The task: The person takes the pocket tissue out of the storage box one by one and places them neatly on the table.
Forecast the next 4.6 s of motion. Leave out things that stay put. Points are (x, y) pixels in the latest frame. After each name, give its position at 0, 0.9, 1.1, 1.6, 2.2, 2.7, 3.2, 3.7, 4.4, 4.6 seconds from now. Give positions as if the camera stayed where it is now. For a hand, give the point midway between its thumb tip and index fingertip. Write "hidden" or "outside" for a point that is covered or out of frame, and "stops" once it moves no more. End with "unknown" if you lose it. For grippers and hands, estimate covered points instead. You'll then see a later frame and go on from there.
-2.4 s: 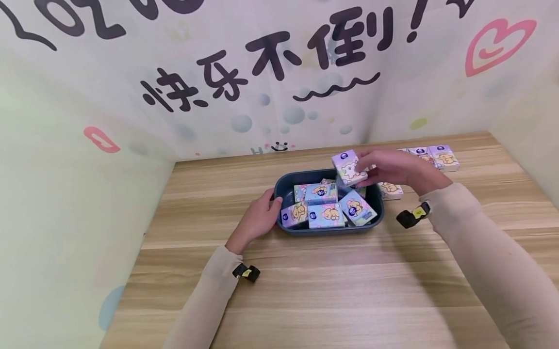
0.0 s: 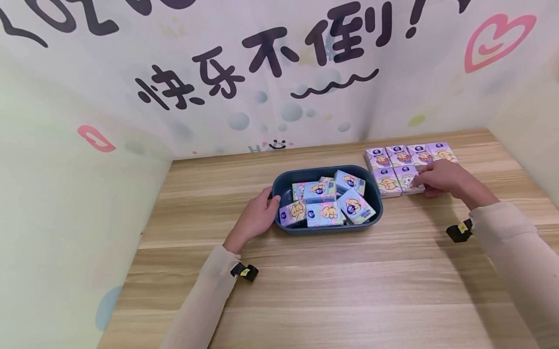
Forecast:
purple tissue pack with yellow puppy: (293, 213) (293, 213) (293, 213) (293, 213) (293, 213) (290, 215) (288, 215) (293, 216) (291, 197) (292, 194)

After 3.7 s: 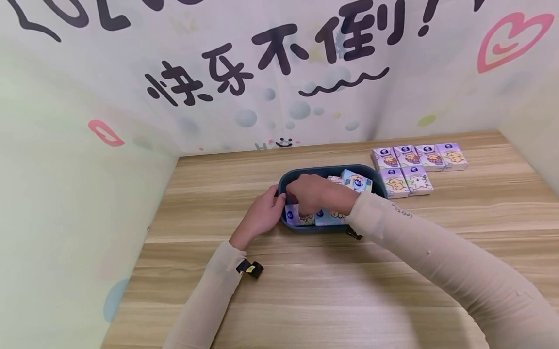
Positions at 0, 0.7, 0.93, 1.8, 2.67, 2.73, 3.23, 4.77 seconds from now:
purple tissue pack with yellow puppy: (299, 214) (297, 196) (298, 192) (327, 179) (405, 169) (413, 170) (446, 175) (443, 178)
right hand: (295, 208) (293, 185) (296, 181) (327, 168) (410, 160) (417, 161) (452, 168) (451, 177)

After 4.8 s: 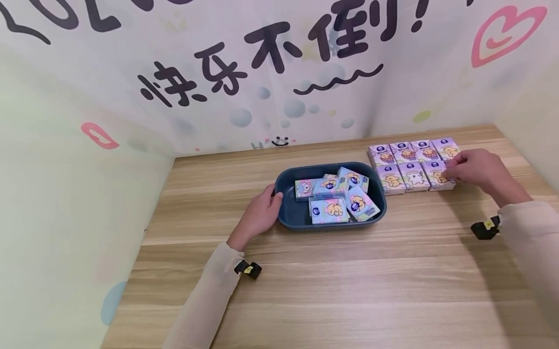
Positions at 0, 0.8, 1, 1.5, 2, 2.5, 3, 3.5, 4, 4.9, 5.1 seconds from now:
purple tissue pack with yellow puppy: (330, 177) (330, 177) (330, 177) (330, 177) (330, 177) (330, 177) (330, 177) (330, 177) (328, 183) stops
light blue tissue pack with yellow puppies: (329, 210) (329, 210) (329, 210) (329, 210) (306, 211) stops
blue pocket tissue pack: (327, 187) (327, 187) (327, 187) (323, 188) (309, 186) (309, 186) (309, 186) (309, 186) (309, 186) (302, 188) (300, 187)
blue pocket tissue pack: (353, 179) (353, 179) (353, 179) (353, 179) (353, 179) (341, 178) (344, 178) (341, 182) hidden hidden hidden
right hand: (447, 173) (382, 177) (364, 187) (343, 205) (328, 212) (343, 194) (351, 189) (336, 179) (326, 182) (318, 190) (318, 191)

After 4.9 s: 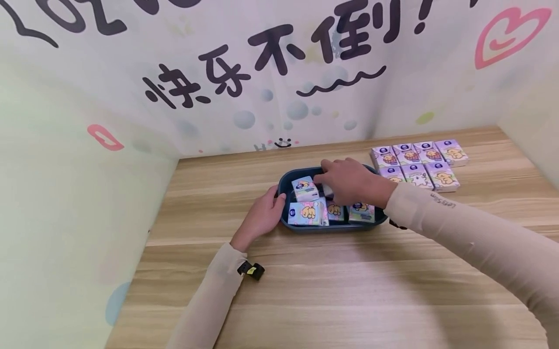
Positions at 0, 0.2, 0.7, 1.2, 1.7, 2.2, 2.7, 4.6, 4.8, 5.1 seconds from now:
purple tissue pack with yellow puppy: (328, 188) (327, 186) (328, 182) (350, 177) (373, 172) (407, 166) (453, 165) hidden (466, 175) (466, 175)
right hand: (321, 191) (321, 192) (326, 182) (346, 173) (372, 163) (412, 156) (454, 157) unknown

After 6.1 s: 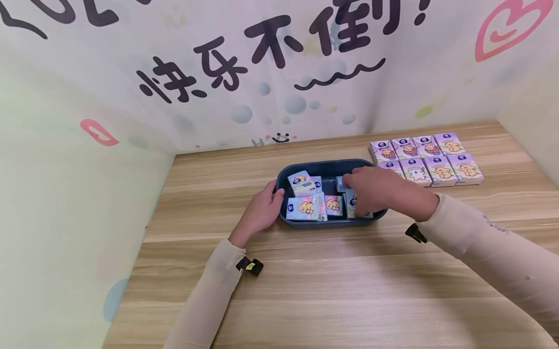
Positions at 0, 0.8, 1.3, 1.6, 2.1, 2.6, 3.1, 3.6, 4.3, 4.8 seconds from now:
blue tissue pack with puppy and round logo: (356, 204) (355, 202) (358, 195) (374, 193) (409, 196) (404, 207) (404, 205) (403, 201) stops
right hand: (347, 200) (347, 201) (355, 187) (370, 184) (405, 185) (400, 198) (404, 195) (407, 193) (393, 181) (357, 174)

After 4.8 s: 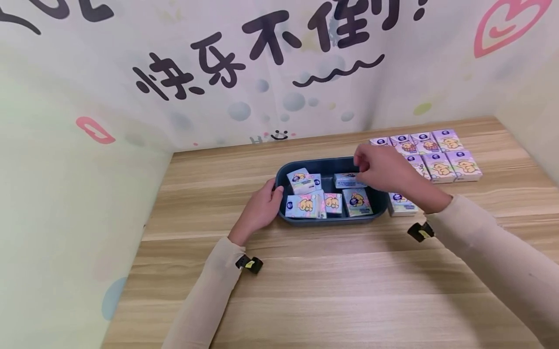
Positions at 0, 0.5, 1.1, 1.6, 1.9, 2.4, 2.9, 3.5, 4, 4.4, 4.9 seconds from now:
light blue tissue pack with yellow puppies: (306, 206) (306, 206) (302, 206) (305, 206) (310, 205) (330, 194) (371, 184) (420, 189) (429, 197) stops
right hand: (356, 172) (315, 182) (295, 205) (302, 202) (312, 197) (333, 190) (372, 182) (423, 189) (433, 199) (435, 195) (434, 193)

